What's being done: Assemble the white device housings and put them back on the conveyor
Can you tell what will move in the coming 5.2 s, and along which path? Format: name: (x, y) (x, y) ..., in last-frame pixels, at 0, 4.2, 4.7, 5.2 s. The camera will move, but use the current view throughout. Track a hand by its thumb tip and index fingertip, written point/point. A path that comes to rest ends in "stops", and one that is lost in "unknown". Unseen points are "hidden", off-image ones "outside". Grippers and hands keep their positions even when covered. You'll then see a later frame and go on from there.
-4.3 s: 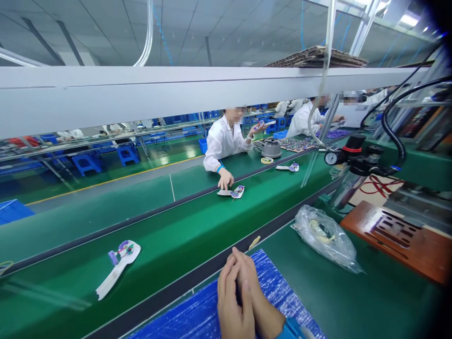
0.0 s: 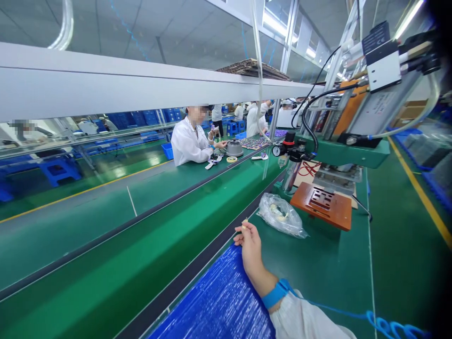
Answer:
white and purple device housing: hidden (264, 179) (250, 186) (231, 196)
right hand: (243, 225)/(243, 224) (198, 248)/(190, 259) unknown

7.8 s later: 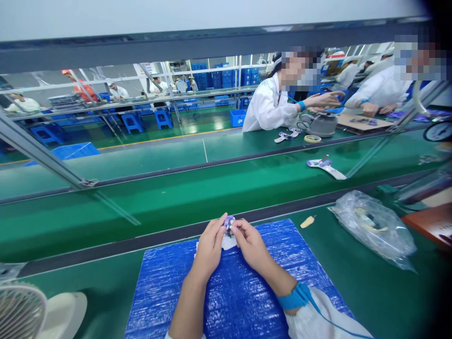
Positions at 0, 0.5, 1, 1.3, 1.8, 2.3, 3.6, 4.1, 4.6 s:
white and purple device housing: (228, 234) (232, 234) (236, 226) (230, 205) (142, 185) stops
white and purple device housing: (326, 168) (326, 168) (326, 168) (326, 168) (326, 168) (312, 155) (246, 223) (243, 224) (242, 225)
left hand: (224, 226)/(227, 214) (226, 228)/(231, 216) (229, 229)/(231, 214) (215, 200)/(210, 189) (311, 182)/(309, 175) (280, 184)/(281, 174) (236, 219)/(244, 217) (241, 222)/(236, 211) (236, 221)/(239, 212)
right hand: (232, 227)/(231, 232) (233, 228)/(230, 234) (234, 227)/(232, 233) (253, 210)/(249, 214) unknown

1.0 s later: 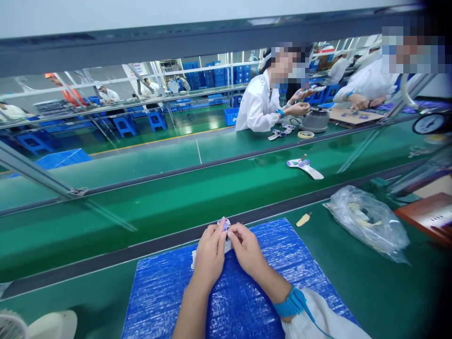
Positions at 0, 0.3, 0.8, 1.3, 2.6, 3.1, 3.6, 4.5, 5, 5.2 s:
white and purple device housing: (225, 236) (219, 212) (120, 198) stops
white and purple device housing: (305, 168) (305, 168) (305, 168) (280, 167) (238, 228) (237, 229) (236, 229) (236, 229) (235, 229) (224, 217)
left hand: (224, 233)/(226, 217) (208, 204)/(203, 193) (305, 180)/(302, 173) (274, 183)/(275, 173) (230, 223)/(238, 220) (235, 226)/(230, 214) (230, 224)/(234, 215) (233, 228)/(236, 213) (232, 226)/(230, 212) (226, 208)/(213, 197)
right hand: (228, 231)/(227, 238) (247, 212)/(243, 216) unknown

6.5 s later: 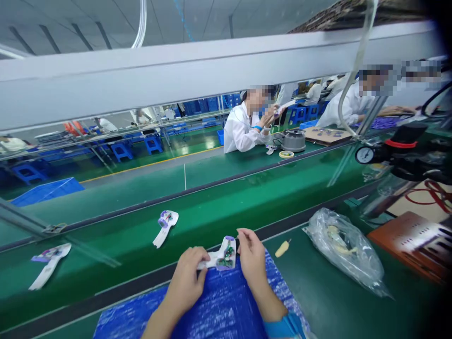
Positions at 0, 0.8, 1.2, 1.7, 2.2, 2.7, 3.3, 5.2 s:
white and purple device housing: (221, 256) (197, 267) (204, 264) (207, 263) (210, 262) (212, 259) (213, 258) (153, 225)
white and purple device housing: hidden hidden (258, 201) (258, 201) (258, 201) (258, 201) (258, 201) (244, 189)
left hand: (205, 267)/(211, 263) (204, 260)/(208, 257) (208, 265)/(209, 254) (207, 265)/(210, 249) (209, 266)/(212, 249) (208, 266)/(211, 251) (210, 266)/(212, 251) (257, 201)/(254, 195)

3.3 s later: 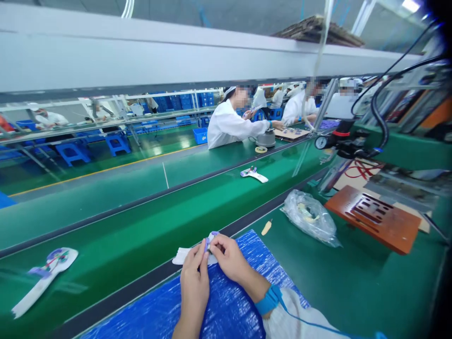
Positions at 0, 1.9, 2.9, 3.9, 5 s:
white and purple device housing: (205, 249) (133, 230) stops
white and purple device housing: (254, 174) (231, 178) (204, 251) (190, 263) (191, 262)
left hand: (206, 253)/(206, 240) (241, 190)/(238, 185) (214, 260)/(204, 243) (205, 257)/(202, 245) (197, 256)/(199, 250)
right hand: (210, 246)/(211, 253) (247, 211)/(238, 209) (213, 247)/(209, 248) (206, 250)/(208, 253) (205, 250)/(207, 255)

